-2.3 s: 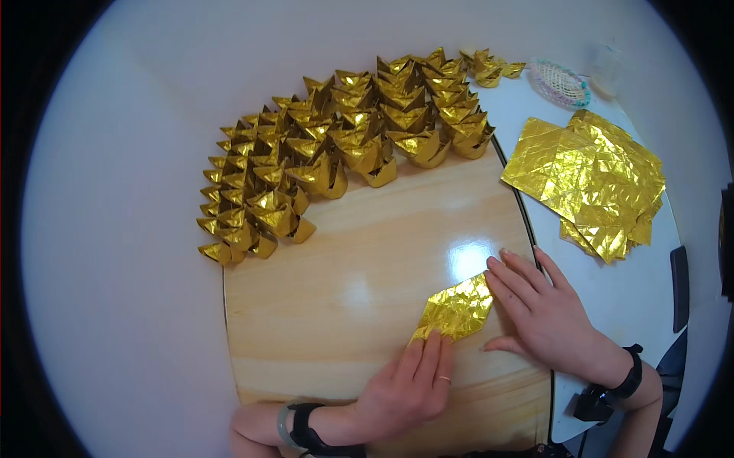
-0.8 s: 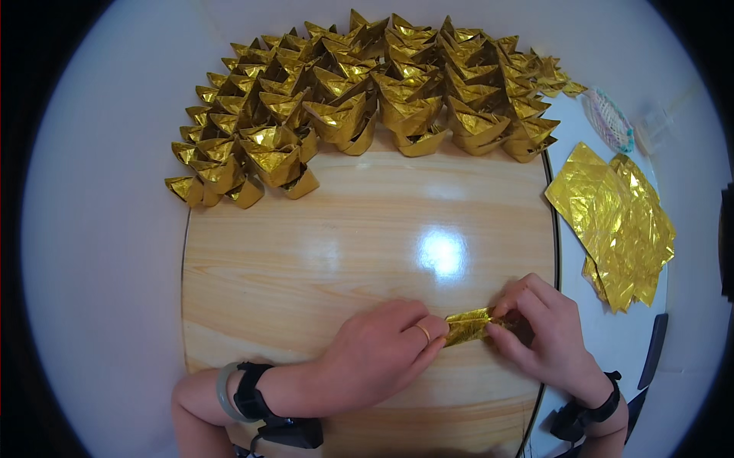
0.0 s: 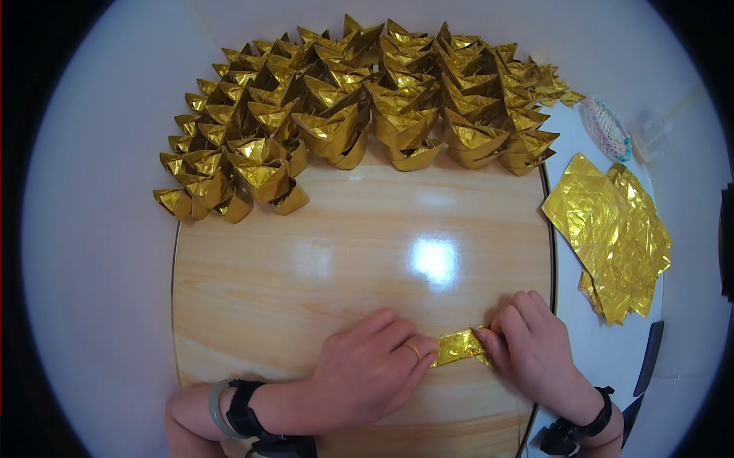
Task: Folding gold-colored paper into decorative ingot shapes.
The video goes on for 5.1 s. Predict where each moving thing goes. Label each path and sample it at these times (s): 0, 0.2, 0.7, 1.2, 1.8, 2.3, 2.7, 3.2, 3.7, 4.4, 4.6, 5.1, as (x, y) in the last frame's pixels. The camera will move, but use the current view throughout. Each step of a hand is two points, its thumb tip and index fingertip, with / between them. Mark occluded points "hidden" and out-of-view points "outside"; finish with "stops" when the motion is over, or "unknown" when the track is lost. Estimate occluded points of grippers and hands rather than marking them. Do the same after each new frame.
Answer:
gold foil paper folded into an ingot: (458, 346) (456, 346) (451, 342) (437, 338) (440, 337) (441, 338) (435, 335) (458, 328) (434, 343) (430, 310) (436, 308) (441, 305)
left hand: (426, 355)/(421, 351) (426, 353)/(419, 351) (417, 347)/(418, 340) (428, 353)/(424, 335) (422, 347)/(419, 330) (426, 354)/(443, 346) (411, 344)/(449, 347) (412, 343)/(452, 345) (424, 351)/(440, 342) (413, 325)/(430, 296) (414, 336)/(433, 295) (419, 336)/(436, 298)
right hand: (482, 336)/(499, 328) (482, 336)/(496, 326) (470, 331)/(485, 319) (451, 324)/(481, 304) (444, 323)/(475, 305) (446, 322)/(474, 301) (443, 323)/(475, 301) (478, 310)/(508, 286) (442, 410)/(461, 326) (452, 388)/(446, 361) (450, 385)/(443, 353) (469, 374)/(444, 350)

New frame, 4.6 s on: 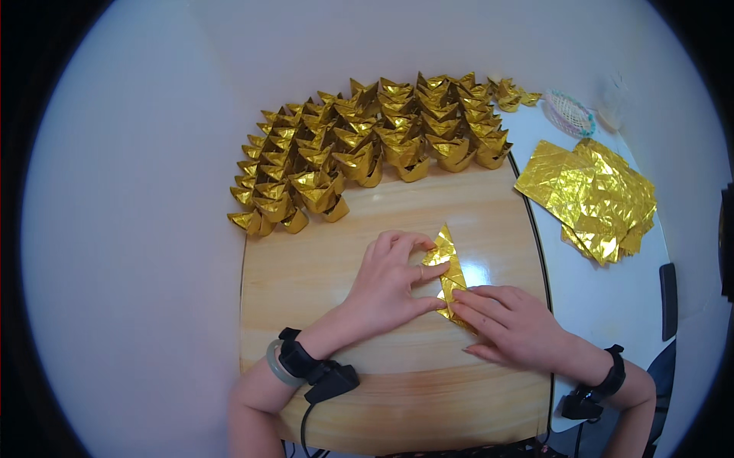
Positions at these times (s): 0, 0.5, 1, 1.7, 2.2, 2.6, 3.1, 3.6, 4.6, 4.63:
gold foil paper folded into an ingot: (450, 275) (454, 273) (457, 276) (460, 278) (458, 277) (462, 271) (463, 271) (464, 267) (463, 274) (462, 275)
left hand: (438, 303)/(446, 267) (442, 303)/(450, 270) (441, 305)/(452, 269) (443, 301)/(454, 267) (444, 298)/(453, 266) (458, 294)/(456, 265) (450, 300)/(457, 260) (446, 297)/(456, 256) (452, 296)/(461, 264) (452, 297)/(462, 267)
right hand: (474, 339)/(460, 306) (488, 330)/(461, 305) (489, 319)/(464, 295) (504, 335)/(483, 303) (486, 336)/(463, 295) (498, 322)/(465, 301) (494, 308)/(472, 295) (476, 289)/(481, 273) (475, 282)/(485, 267) (475, 280)/(485, 268)

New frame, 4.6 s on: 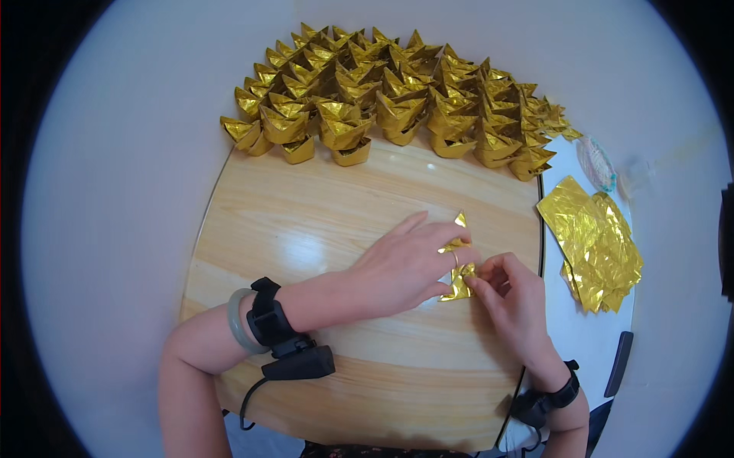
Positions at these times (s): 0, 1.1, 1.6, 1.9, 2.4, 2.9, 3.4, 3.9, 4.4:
gold foil paper folded into an ingot: (461, 273) (459, 265) (461, 264) (455, 262) stops
left hand: (444, 291)/(465, 264) (446, 262)/(468, 252) (455, 275)/(463, 244) (446, 271)/(459, 240) (440, 266)/(459, 244) (439, 264)/(460, 244) (439, 267)/(460, 250) (436, 277)/(459, 269) (438, 280)/(457, 267)
right hand: (471, 282)/(485, 272) (443, 368)/(453, 292) (483, 296)/(485, 269) (477, 279)/(477, 272) (469, 272)/(468, 273) (459, 268)/(477, 260) (453, 277)/(473, 267) (486, 301)/(475, 286) (483, 301)/(476, 286)

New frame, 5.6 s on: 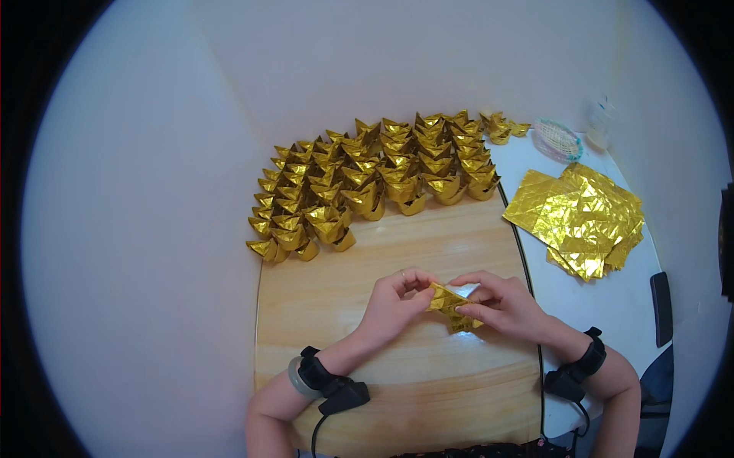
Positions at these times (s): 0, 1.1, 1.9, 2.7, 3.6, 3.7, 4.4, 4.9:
gold foil paper folded into an ingot: (452, 306) (444, 310) (442, 301) (437, 300) (439, 297) (440, 297) (444, 302) (439, 298)
left hand: (433, 294)/(437, 285) (430, 322)/(441, 292) (438, 291)/(443, 278) (432, 284)/(426, 282) (429, 293)/(428, 279) (428, 297)/(427, 280) (426, 302)/(428, 288) (428, 304)/(435, 282)
right hand: (460, 316)/(452, 285) (467, 323)/(453, 311) (451, 306)/(455, 281) (450, 354)/(446, 310) (446, 313)/(449, 287) (448, 315)/(450, 287) (456, 302)/(455, 291) (446, 305)/(453, 282)

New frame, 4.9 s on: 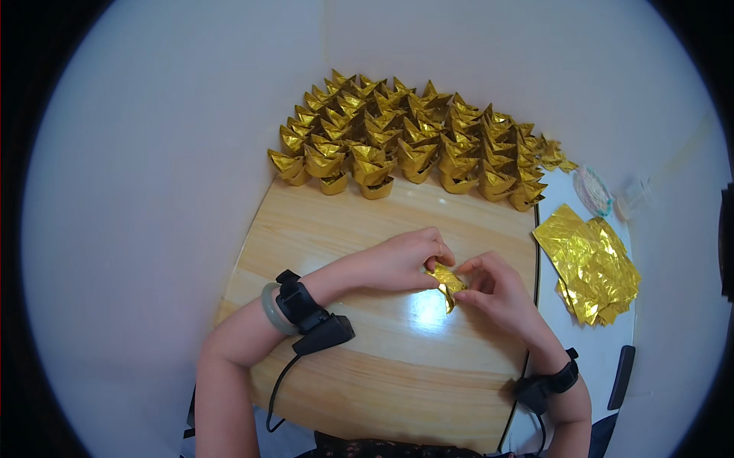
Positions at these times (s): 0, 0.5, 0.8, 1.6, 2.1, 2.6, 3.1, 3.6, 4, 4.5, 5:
gold foil paper folded into an ingot: (448, 284) (447, 279) (452, 257) (457, 251) (461, 251) (466, 252) (462, 256) (463, 260) (476, 248) (462, 257) (457, 251)
left hand: (436, 286)/(450, 267) (439, 279)/(449, 264) (450, 260)/(451, 244) (453, 252)/(451, 249) (447, 237)/(448, 235) (450, 241)/(452, 243) (444, 242)/(447, 239) (443, 243)/(455, 243) (451, 256)/(461, 244) (454, 246)/(454, 231) (450, 253)/(458, 235)
right hand: (453, 293)/(466, 273) (449, 281)/(468, 268) (466, 254)/(458, 268) (466, 251)/(460, 270) (469, 249)/(465, 264) (484, 236)/(467, 246) (473, 250)/(456, 247) (478, 247)/(463, 253) (485, 240)/(474, 246) (480, 252)/(465, 240) (470, 260)/(453, 249)

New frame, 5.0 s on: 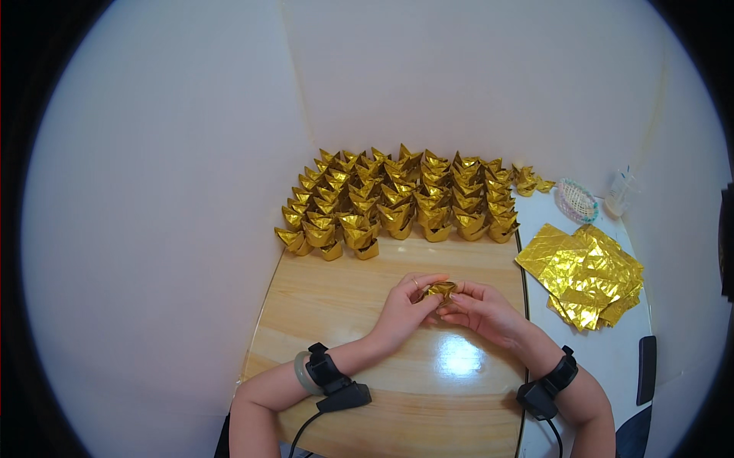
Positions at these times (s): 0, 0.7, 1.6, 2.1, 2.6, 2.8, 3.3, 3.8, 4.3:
gold foil paper folded into an ingot: (440, 291) (427, 301) (437, 312) (439, 312) (443, 284) (431, 259) (402, 245) stops
left hand: (438, 294)/(444, 277) (421, 279)/(427, 269) (424, 321)/(426, 312) (421, 316)/(426, 311) (430, 308)/(426, 296) (440, 342)/(440, 336) (440, 341)/(443, 335) (437, 336)/(441, 332) (438, 329)/(444, 327)
right hand: (454, 297)/(440, 291) (448, 318)/(449, 292) (457, 322)/(458, 309) (461, 318)/(460, 310) (471, 300)/(466, 291) (460, 261)/(453, 256) (426, 246)/(420, 239) (554, 266)/(560, 235) (556, 288)/(560, 265)

